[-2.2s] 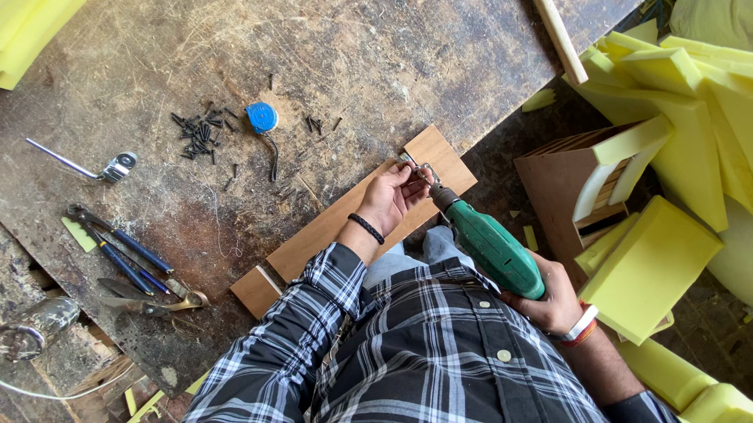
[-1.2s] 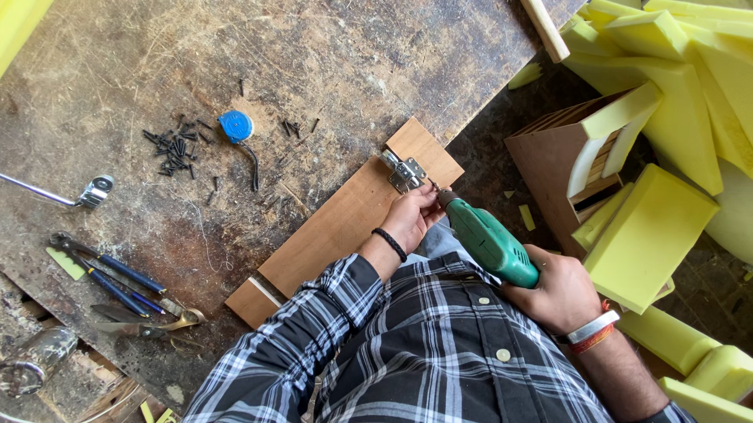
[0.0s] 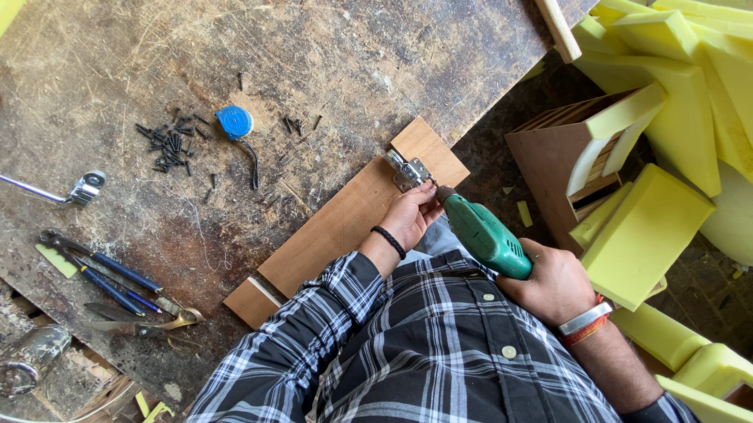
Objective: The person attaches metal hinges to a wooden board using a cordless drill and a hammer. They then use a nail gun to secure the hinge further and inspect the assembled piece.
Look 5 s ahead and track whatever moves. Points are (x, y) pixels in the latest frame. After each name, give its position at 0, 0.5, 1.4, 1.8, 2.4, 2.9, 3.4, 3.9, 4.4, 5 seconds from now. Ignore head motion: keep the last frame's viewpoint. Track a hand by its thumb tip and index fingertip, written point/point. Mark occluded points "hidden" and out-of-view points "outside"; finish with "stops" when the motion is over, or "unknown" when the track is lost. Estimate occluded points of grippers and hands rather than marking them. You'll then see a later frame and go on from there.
green electric drill: (485, 236) (484, 236) (487, 213) (489, 216) (488, 235) (485, 242) (480, 237) (483, 236) (493, 214) (492, 208)
left hand: (428, 188)/(436, 182) (430, 187)/(437, 182) (417, 174)/(406, 150) (421, 177)/(412, 149) (424, 187)/(417, 161) (424, 190)/(420, 167) (424, 195)/(420, 172) (423, 188)/(419, 166) (417, 172)/(392, 135) (322, 146)/(304, 137)
right hand: (501, 280)/(512, 264) (501, 280)/(513, 264) (505, 251)/(524, 234) (519, 252)/(532, 244) (530, 277)/(523, 255) (533, 276)/(526, 254) (522, 264)/(509, 239) (513, 275)/(508, 246) (511, 261)/(517, 243) (508, 256)/(514, 241)

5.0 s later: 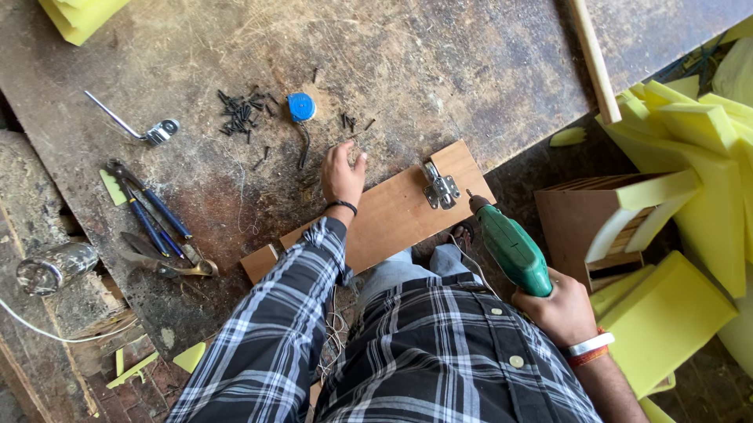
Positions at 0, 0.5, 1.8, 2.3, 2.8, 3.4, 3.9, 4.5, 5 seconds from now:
green electric drill: (511, 247) (508, 252) (482, 277) (473, 284) (474, 285) (473, 287) (470, 280) (474, 264) (480, 291)
left hand: (364, 155)/(351, 144) (380, 127)/(378, 124) (431, 212)/(444, 218) (436, 219)/(449, 223) (438, 221)/(452, 227) (438, 223)/(451, 227) (433, 220)/(437, 224) (410, 193)/(406, 185) (417, 211)/(416, 203)
right hand: (518, 296)/(526, 285) (512, 304)/(522, 291) (494, 327)/(498, 303) (478, 333)/(486, 307) (475, 332)/(490, 316) (479, 334)/(488, 318) (476, 325)/(492, 303) (506, 312)/(513, 297) (502, 334)/(516, 328)

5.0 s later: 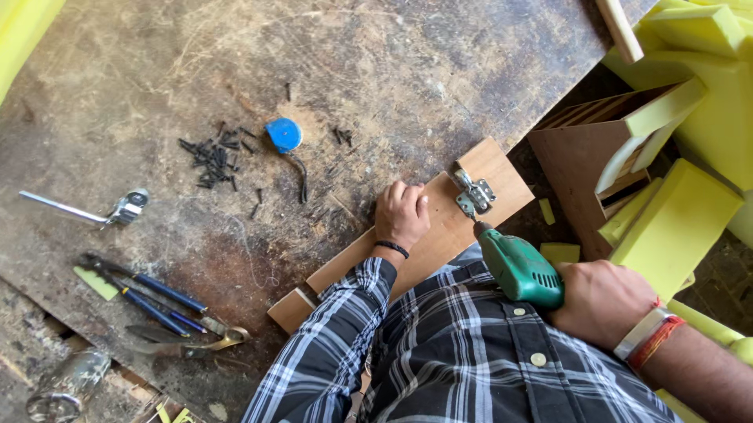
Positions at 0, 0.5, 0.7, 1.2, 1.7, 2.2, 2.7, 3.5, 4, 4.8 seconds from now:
green electric drill: (518, 268) (513, 272) (516, 268) (501, 249) (535, 224) (550, 183) (535, 174) (533, 218) (533, 228) (517, 225)
slotted wooden board: (421, 241) (421, 241) (421, 241) (421, 241) (402, 259) (391, 254) (388, 240) stops
left hand: (425, 196)/(421, 188) (423, 202)/(422, 190) (422, 201)/(421, 191) (412, 190)/(412, 182) (418, 192)/(404, 172) (426, 212)/(400, 167) (337, 131)/(326, 128) (394, 147)/(399, 148) (434, 159)/(444, 161) (449, 171)/(458, 166)
right hand: (555, 308)/(564, 297) (557, 314)/(556, 291) (555, 300)/(551, 283) (545, 288)/(552, 282) (561, 269)/(565, 245) (581, 221)/(579, 203) (563, 221)/(562, 213) (549, 271)/(545, 257) (552, 277)/(553, 260) (540, 271)/(541, 240)

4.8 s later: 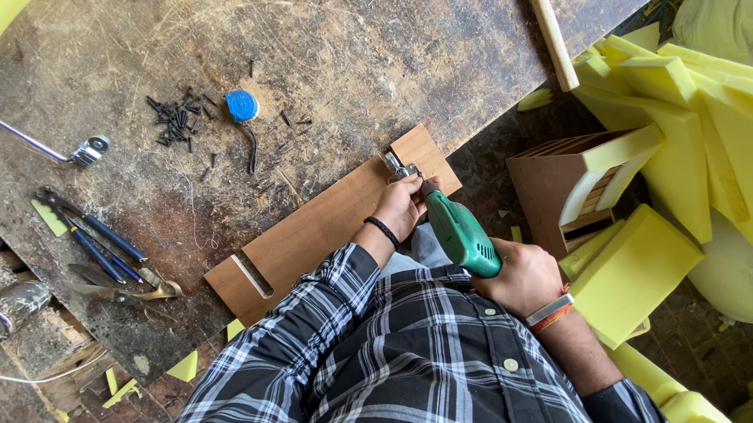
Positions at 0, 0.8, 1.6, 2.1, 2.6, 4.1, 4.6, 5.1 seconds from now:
green electric drill: (460, 233) (468, 225) (477, 183) (484, 174) (491, 195) (445, 248) (446, 245) (454, 224)
left hand: (416, 178)/(426, 175) (417, 177)/(429, 175) (378, 176)/(382, 172) (375, 167)/(377, 164) (340, 123)/(340, 120) (403, 188)/(414, 189) (406, 188)/(416, 190) (397, 192)/(403, 194)
right hand: (474, 279)/(481, 251) (483, 266)/(495, 246) (517, 207)/(520, 193) (522, 196)/(520, 178) (507, 246)/(509, 232) (458, 291)/(468, 266) (456, 288)/(467, 265) (475, 264)/(490, 249)

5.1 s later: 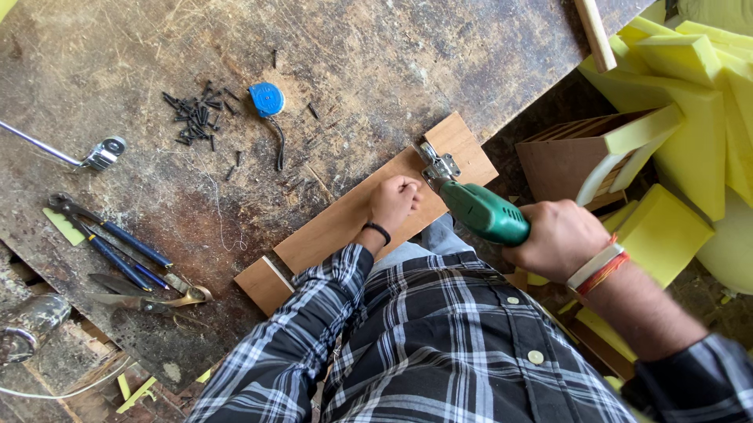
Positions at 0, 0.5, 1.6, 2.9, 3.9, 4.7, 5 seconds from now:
green electric drill: (484, 213) (469, 202) (478, 240) (521, 197) (500, 183) (531, 185) (565, 174)
slotted wooden board: (358, 215) (352, 226) (366, 248) (366, 246) (364, 246) (366, 246) (332, 216)
metal hinge with rod: (439, 166) (439, 166) (439, 166) (439, 166) (439, 166) (439, 166) (421, 131)
left hand: (412, 182)/(419, 184) (418, 231)/(417, 191) (423, 219)/(429, 203) (417, 220)/(426, 203) (414, 219)/(425, 203) (406, 211)/(414, 192) (354, 164)/(351, 152)
right hand: (508, 252)/(521, 237) (525, 229)/(523, 208) (537, 194)/(541, 187) (567, 181)/(578, 169) (555, 149)/(564, 130) (555, 168)/(560, 160) (555, 175)/(554, 167)

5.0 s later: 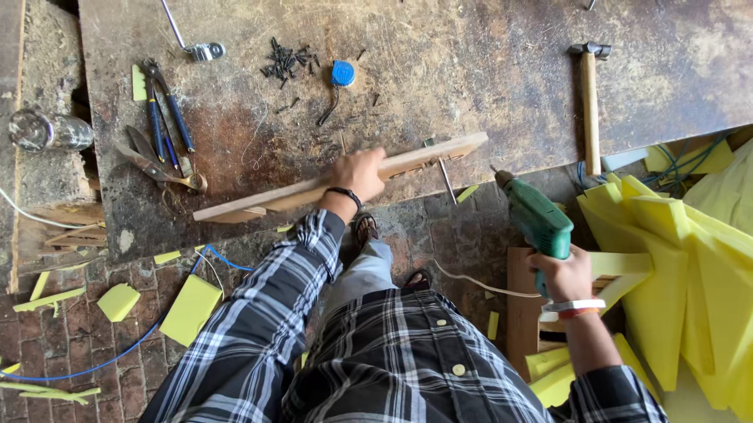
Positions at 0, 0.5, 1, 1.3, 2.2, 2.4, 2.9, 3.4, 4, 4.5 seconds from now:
green electric drill: (537, 219) (510, 151) (507, 109) stops
slotted wooden board: (341, 182) (346, 165) (324, 158) (308, 165) (333, 151) (335, 148) (334, 151) (334, 152) stops
wooden-handled hammer: (589, 101) (589, 101) (589, 101) (583, 106) (497, 155) (442, 172) (445, 134) (446, 148) (440, 138) (586, 131)
metal hinge with rod: (440, 165) (435, 133) (430, 119) (421, 123) (431, 114) stops
left hand: (375, 175)/(377, 165) (368, 155)/(367, 144) (368, 153)/(357, 128) (367, 151)/(348, 128) (372, 131)/(371, 117) (375, 128)/(373, 114) (372, 132)/(371, 117) (372, 129)/(370, 116) stops
right hand: (533, 259)/(535, 255) (490, 195)/(511, 195) (512, 143)/(527, 141) (562, 153)/(581, 143) (482, 225)/(469, 227) (454, 221)/(453, 241) (451, 193)/(452, 213) (456, 203)/(456, 220) (456, 193)/(457, 208) (523, 197)/(502, 199)

